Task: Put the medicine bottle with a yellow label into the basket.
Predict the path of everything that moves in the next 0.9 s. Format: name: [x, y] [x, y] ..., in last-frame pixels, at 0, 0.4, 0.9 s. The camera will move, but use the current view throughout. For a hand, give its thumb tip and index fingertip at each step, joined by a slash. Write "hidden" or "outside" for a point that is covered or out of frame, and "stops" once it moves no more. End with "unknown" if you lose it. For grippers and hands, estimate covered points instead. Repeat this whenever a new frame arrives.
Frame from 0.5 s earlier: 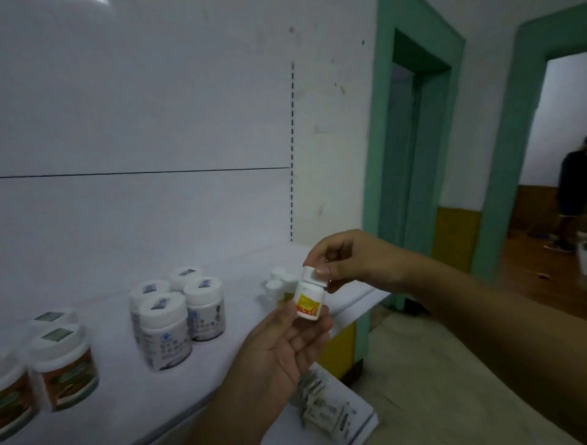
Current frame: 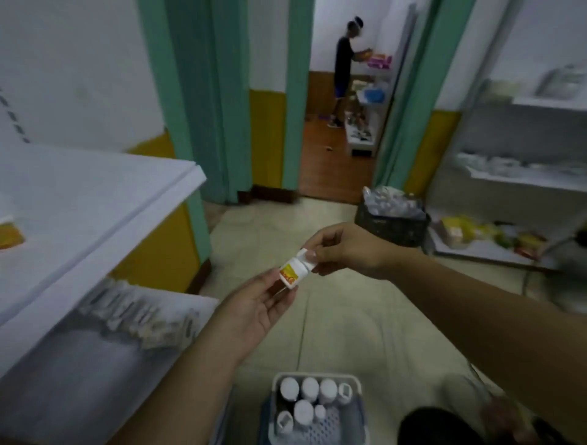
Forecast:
small white medicine bottle with a yellow label: [296, 269] [358, 376] [334, 410]
left hand: [280, 272]/[288, 274] [339, 357]/[339, 358] [291, 396]/[293, 393]
right hand: [308, 257]/[302, 255] [365, 375]/[369, 373] [335, 406]/[333, 410]

